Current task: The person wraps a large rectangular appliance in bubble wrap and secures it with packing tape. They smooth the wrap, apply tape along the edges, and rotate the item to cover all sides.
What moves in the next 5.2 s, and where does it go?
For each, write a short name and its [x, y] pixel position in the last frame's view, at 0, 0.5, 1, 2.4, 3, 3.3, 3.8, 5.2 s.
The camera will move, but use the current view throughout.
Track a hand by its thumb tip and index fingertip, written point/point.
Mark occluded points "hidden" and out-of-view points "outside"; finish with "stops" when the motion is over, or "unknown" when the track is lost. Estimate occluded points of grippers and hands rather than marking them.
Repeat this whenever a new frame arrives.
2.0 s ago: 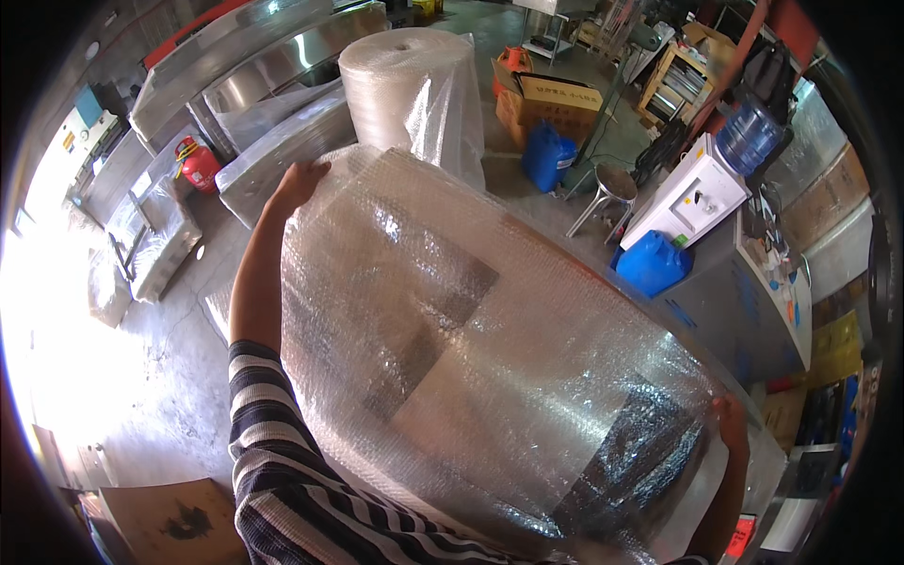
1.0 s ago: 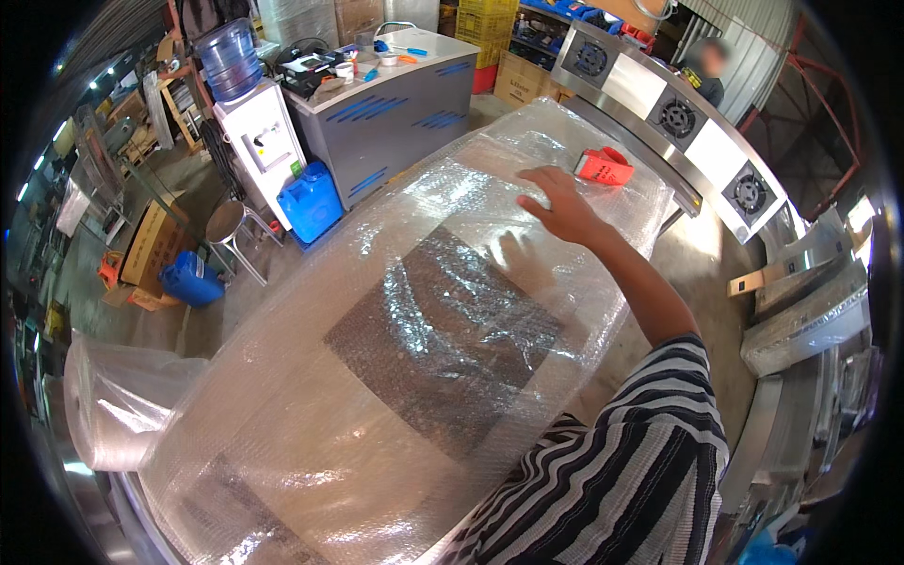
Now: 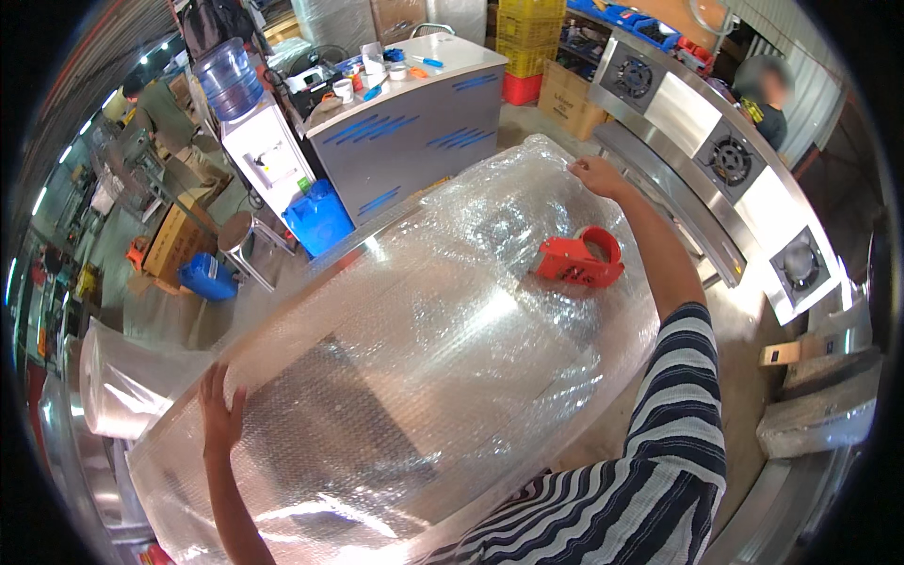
bubble wrap sheet: [381, 381] [394, 375] [398, 374] [316, 429] [218, 519] [229, 506] [222, 519] [272, 496]
left hand: [239, 392]/[220, 366] [268, 344]/[257, 335] [272, 344]/[257, 342] [209, 469]/[183, 452] [181, 556]/[186, 557] outside outside/[169, 564] [187, 541]/[166, 524]
right hand: [567, 168]/[577, 170] [557, 176]/[574, 176] [556, 181]/[572, 177] [496, 290]/[481, 258] [150, 467]/[142, 444] [156, 471]/[146, 447] [167, 511]/[155, 487] [319, 550]/[299, 525]

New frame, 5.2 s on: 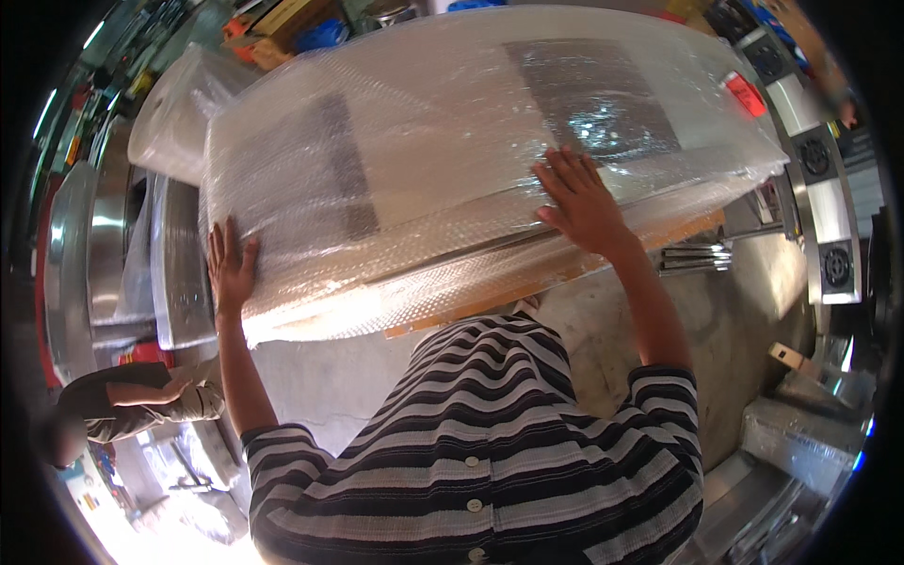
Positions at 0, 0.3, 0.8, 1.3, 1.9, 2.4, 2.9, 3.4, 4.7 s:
bubble wrap sheet: [473, 155] [453, 154] [476, 159] [487, 139] [505, 112] [562, 113] stops
red tape dispenser: [744, 95] [744, 95] [744, 95] [744, 95] [744, 95] [744, 95] [744, 95] [744, 95] [775, 115]
left hand: [253, 241]/[227, 218] [252, 252]/[225, 230] [478, 264]/[490, 225] [480, 223]/[512, 192] [479, 227]/[502, 192] [454, 190]/[433, 151] [652, 139]/[642, 104] [675, 159]/[657, 121] [742, 100]/[727, 79]
right hand: [542, 210]/[540, 165] [544, 214]/[548, 165] [490, 282]/[491, 272] [480, 264]/[485, 257] [472, 260]/[488, 234] [662, 159]/[681, 139] [695, 159]/[681, 138] [755, 85]/[750, 82] [781, 125]/[776, 129]

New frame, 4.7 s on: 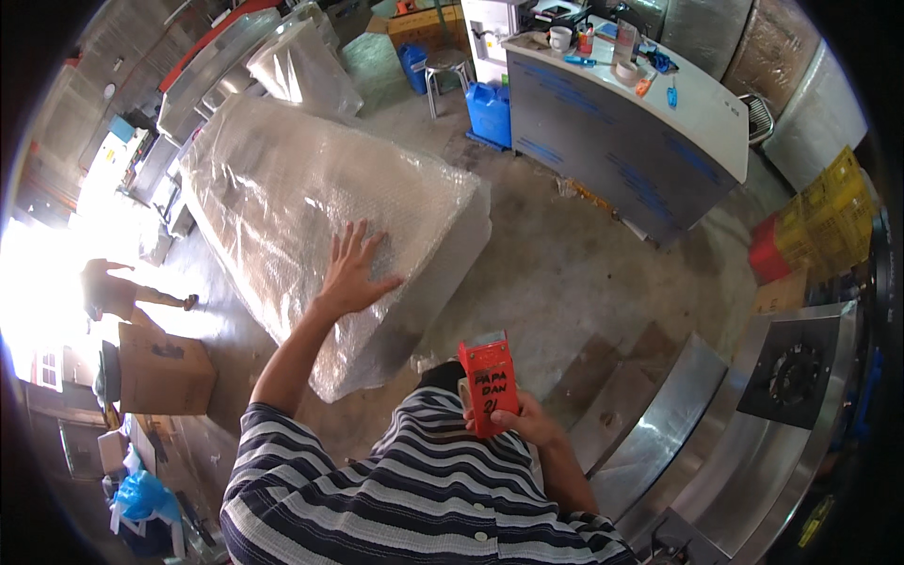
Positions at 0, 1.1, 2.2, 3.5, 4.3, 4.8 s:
red tape dispenser: [490, 384] [469, 380] [451, 369] [472, 358] [425, 319] [441, 328]
left hand: [398, 279]/[380, 227] [439, 344]/[446, 337] [430, 314]/[435, 312] [426, 272]/[425, 278] [358, 259]/[349, 252] [356, 255]/[335, 226]
right hand: [494, 416]/[476, 407] [481, 402]/[480, 384] [462, 403]/[476, 384] [479, 387]/[482, 372] [431, 323]/[444, 336] [444, 330]/[457, 340]

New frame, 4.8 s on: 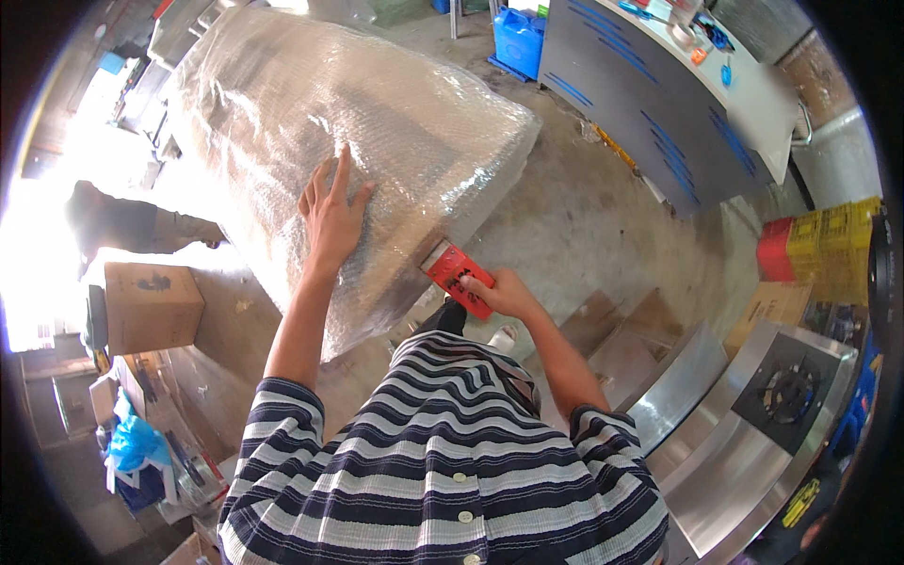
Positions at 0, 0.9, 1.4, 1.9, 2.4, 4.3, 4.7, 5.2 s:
red tape dispenser: [459, 277] [456, 278] [491, 312] [624, 287] [716, 268] [732, 288] [741, 325] [750, 282]
left hand: [368, 185]/[346, 148] [427, 294]/[448, 250] [404, 284]/[425, 252] [538, 226]/[541, 198] [718, 159]/[720, 145] [792, 335]/[788, 334] [790, 350]/[790, 347] [783, 368]/[781, 364]
right hand: [463, 279]/[473, 289] [449, 278]/[456, 279] [494, 303]/[494, 295] [623, 280]/[620, 295] [720, 264]/[706, 279] [736, 304]/[731, 288] [747, 328]/[739, 312] [748, 293]/[747, 286]

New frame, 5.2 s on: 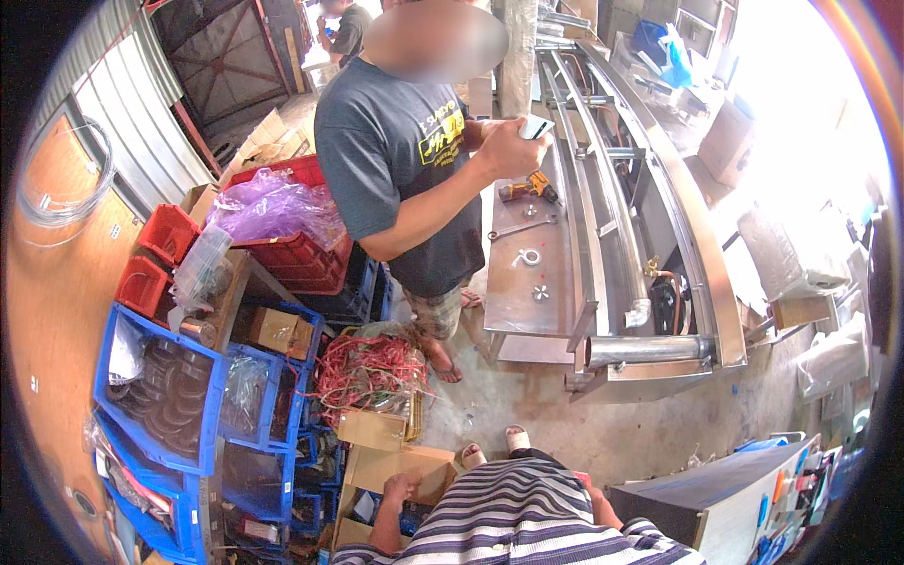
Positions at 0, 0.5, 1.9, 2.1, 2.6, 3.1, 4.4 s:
red tape dispenser: [583, 482] hidden [577, 510] [601, 509] [555, 521] [554, 514] [594, 518]
left hand: [409, 476]/[413, 479] [328, 513]/[332, 515] outside outside [149, 557]/[149, 558] unknown
right hand: [579, 471]/[575, 481] [490, 347]/[499, 345] [559, 484]/[565, 487] [590, 505]/[593, 510] [549, 520]/[563, 524] [551, 524]/[557, 517] [582, 527]/[586, 522]

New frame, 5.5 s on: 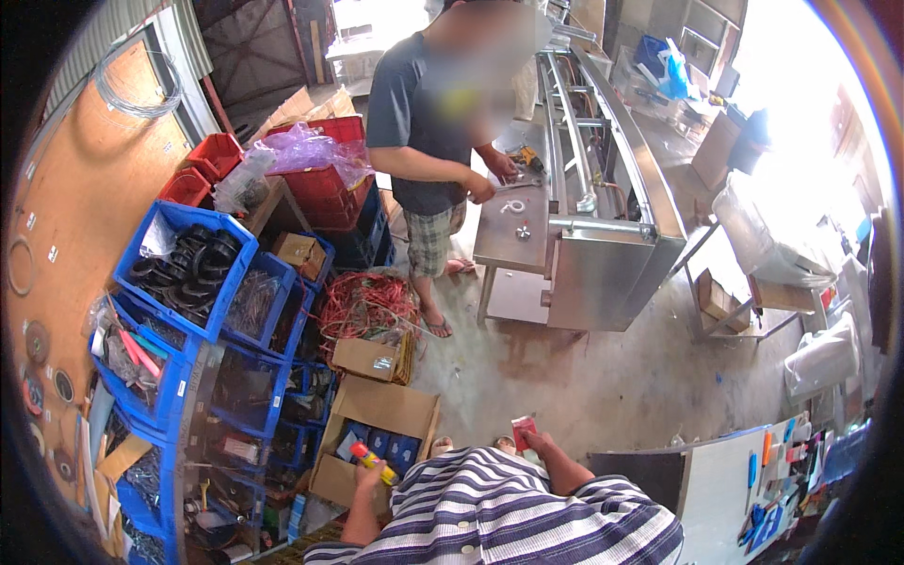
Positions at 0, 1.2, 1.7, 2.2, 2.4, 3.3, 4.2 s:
red tape dispenser: [525, 434] [515, 414] [485, 412] [508, 436] [520, 440] [629, 413] [738, 346]
yellow spray can with red cap: [374, 463] [239, 473] [137, 552] [134, 530] hidden hidden hidden
left hand: [386, 462]/[374, 460] [243, 461]/[236, 471] [133, 536]/[140, 556] [303, 468]/[304, 468] [438, 445]/[436, 447] [625, 376]/[615, 376] [778, 223]/[772, 216]
right hand: [520, 431]/[528, 443] [492, 421]/[498, 430] [476, 413]/[486, 423] [503, 431]/[512, 444] [518, 437]/[528, 449] [636, 411]/[622, 422] [741, 344]/[732, 350]

